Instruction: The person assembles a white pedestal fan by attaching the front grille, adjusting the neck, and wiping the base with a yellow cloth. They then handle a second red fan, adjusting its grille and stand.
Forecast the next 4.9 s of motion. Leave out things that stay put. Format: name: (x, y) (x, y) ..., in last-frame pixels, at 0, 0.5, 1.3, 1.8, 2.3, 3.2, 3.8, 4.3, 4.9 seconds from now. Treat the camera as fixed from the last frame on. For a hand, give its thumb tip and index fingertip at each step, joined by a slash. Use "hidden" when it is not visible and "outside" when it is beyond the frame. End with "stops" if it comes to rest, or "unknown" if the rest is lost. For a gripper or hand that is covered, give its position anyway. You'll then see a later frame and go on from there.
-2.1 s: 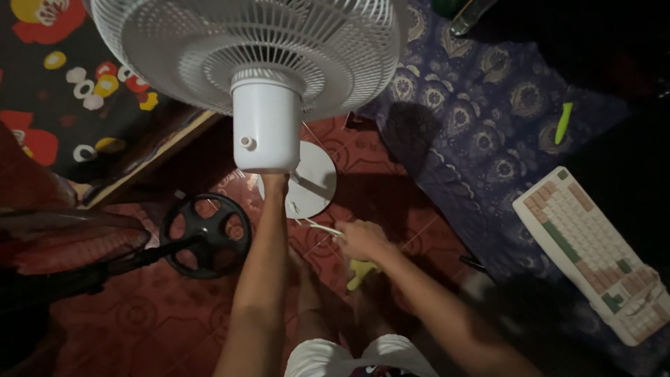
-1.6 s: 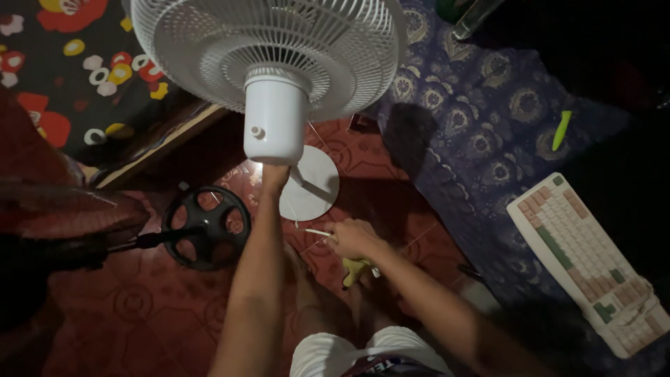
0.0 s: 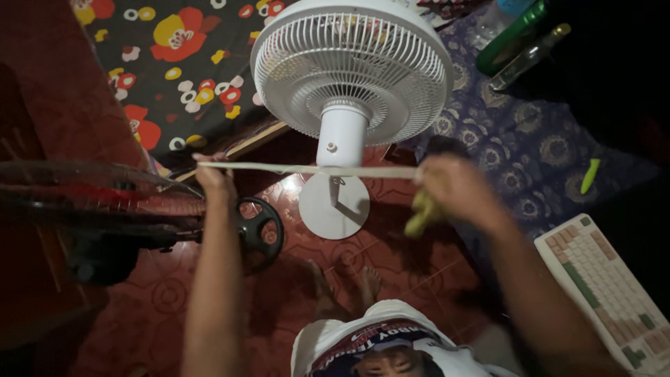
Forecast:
yellow cloth: (423, 212) (429, 217) (436, 223) (357, 265) (387, 225) (328, 223) (308, 212) (287, 241) (314, 182)
white power cord: (309, 170) (229, 45) (433, 158) (348, 224) (331, 204) (300, 322) (313, 270) (293, 315) (304, 269)
left hand: (194, 155)/(217, 159) (219, 70)/(206, 77) (325, 201)/(327, 207) (344, 199)/(352, 204) (331, 220)/(332, 217) outside (290, 326)/(296, 325) (288, 287)/(296, 295) (277, 320)/(284, 337)

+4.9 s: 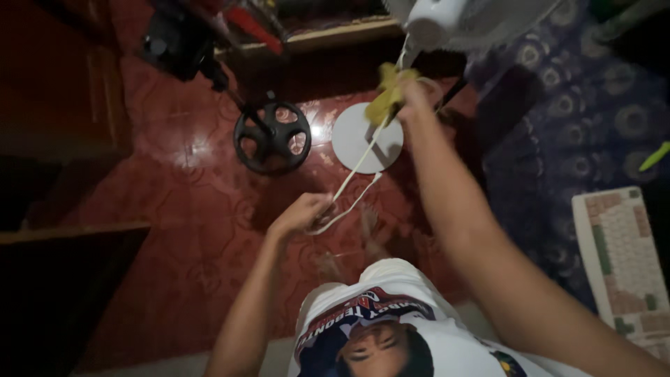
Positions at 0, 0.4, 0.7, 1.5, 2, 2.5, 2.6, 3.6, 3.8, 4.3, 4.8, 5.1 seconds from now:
yellow cloth: (388, 94) (349, 118) (384, 113) (430, 152) (463, 170) (524, 90) (520, 82) (460, 107) (445, 147) (405, 147) (409, 160) (542, 121)
white power cord: (358, 165) (361, 143) (370, 171) (376, 75) (413, 49) outside outside outside outside (420, 71) (431, 72) (388, 30)
left hand: (329, 191)/(328, 211) (361, 153)/(358, 166) (360, 209)/(348, 223) (356, 114)/(361, 119) outside outside outside outside (379, 12)/(380, 17) (378, 84)/(377, 81) (417, 103)/(417, 106) (384, 111)/(394, 109)
right hand: (391, 77)/(388, 72) (371, 101)/(367, 101) (390, 93)/(383, 93) (429, 139)/(418, 134) (457, 125)/(454, 123) (546, 44)/(550, 41) (549, 29)/(553, 29) (498, 88)/(498, 91) (474, 123)/(474, 126) (427, 117)/(425, 126) (418, 135)/(418, 134) (573, 88)/(590, 90)

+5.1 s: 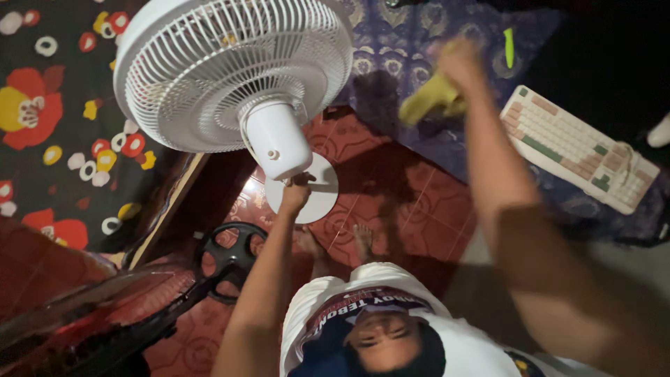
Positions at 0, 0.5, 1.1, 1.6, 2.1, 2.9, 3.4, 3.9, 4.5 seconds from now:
yellow cloth: (431, 96) (409, 57) stops
white power cord: (247, 131) (268, 103) (265, 161) (267, 147) (241, 114) (252, 121) (261, 95) (256, 94) (223, 98)
left hand: (308, 187)/(314, 178) (278, 181)/(285, 191) (256, 169)/(256, 167) (242, 162)/(245, 148) (234, 139)/(239, 150) (243, 130)/(248, 137) (244, 134)/(248, 138) (229, 139)/(236, 133) (216, 144)/(226, 138)
right hand: (431, 56)/(444, 44) (310, 134)/(301, 118) (286, 222)/(276, 209) (284, 151)/(282, 152) (297, 85)/(301, 83) (282, 183)/(287, 182) (251, 208)/(259, 202) (230, 161)/(228, 158) (241, 88)/(223, 80)

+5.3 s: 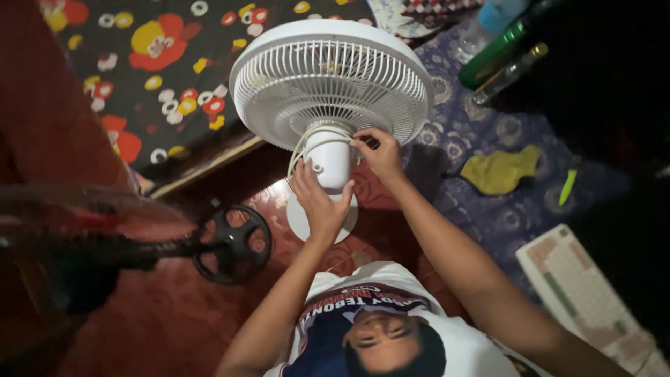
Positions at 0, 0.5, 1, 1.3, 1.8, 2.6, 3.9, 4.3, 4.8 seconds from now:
white pedestal fan: (330, 120) (332, 131) (324, 151) (299, 187) (139, 348) outside outside outside outside
black pedestal fan with red blades: (99, 239) (99, 239) (99, 239) (99, 239) (99, 239) (99, 239) (99, 239) (99, 239) (23, 243)
white power cord: (322, 134) (316, 137) (305, 154) (283, 176) (160, 291) outside hidden hidden hidden
left hand: (348, 183)/(308, 160) (349, 176)/(301, 166) (342, 196)/(296, 190) (319, 227)/(264, 223) (203, 341)/(135, 355) outside outside (150, 304)/(106, 313) (83, 255)/outside
right hand: (353, 143)/(357, 137) (350, 145)/(351, 145) (345, 162)/(345, 160) (324, 188)/(325, 185) (210, 288)/(212, 284) outside (157, 342)/(157, 334) (184, 227)/(184, 224) (188, 194)/(191, 194)

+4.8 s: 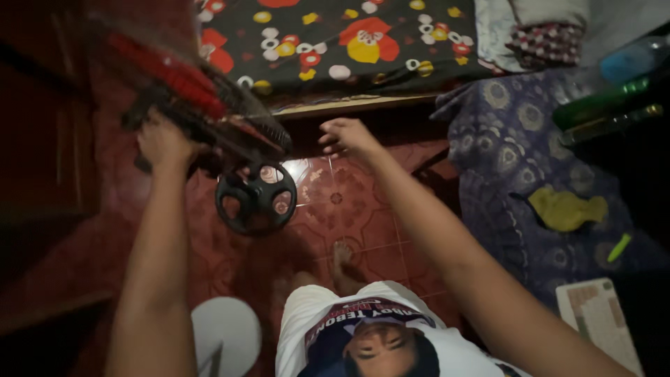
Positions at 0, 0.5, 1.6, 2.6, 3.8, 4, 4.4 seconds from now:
black pedestal fan with red blades: (188, 110) (239, 110) (427, 153) (431, 171) (425, 203) (430, 208) (431, 210)
left hand: (213, 147)/(150, 105) (247, 154)/(194, 107) (394, 162)/(421, 114) (388, 158)/(411, 130) (368, 241)/(349, 237) (369, 236)/(349, 235) (364, 236)/(347, 234)
right hand: (327, 126)/(323, 129) (322, 122)/(309, 135) (428, 234)/(409, 227) (410, 234)/(398, 232) (424, 180)/(432, 172) (423, 183)/(430, 175) (416, 186)/(426, 179)

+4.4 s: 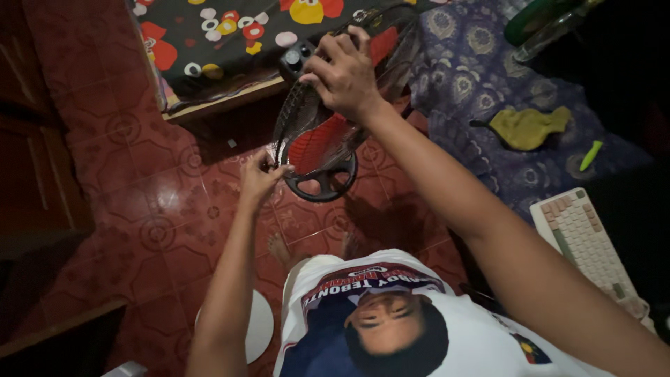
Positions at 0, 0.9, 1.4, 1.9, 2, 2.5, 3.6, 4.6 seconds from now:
black pedestal fan with red blades: (333, 110) (329, 110) (320, 109) (320, 110) (322, 110) (326, 109) (338, 114) (321, 120)
left hand: (290, 166)/(272, 168) (290, 167)/(279, 162) (283, 153)/(277, 170) (281, 153)/(276, 170) (282, 153)/(273, 172) (278, 150)/(278, 174) (265, 132)/(258, 150) (380, 87)/(352, 27)
right hand: (300, 77)/(310, 69) (304, 76)/(312, 71) (300, 111)/(304, 80) (298, 111)/(301, 82) (298, 112)/(301, 82) (299, 110)/(302, 83) (294, 99)/(296, 71) (379, 42)/(381, 57)

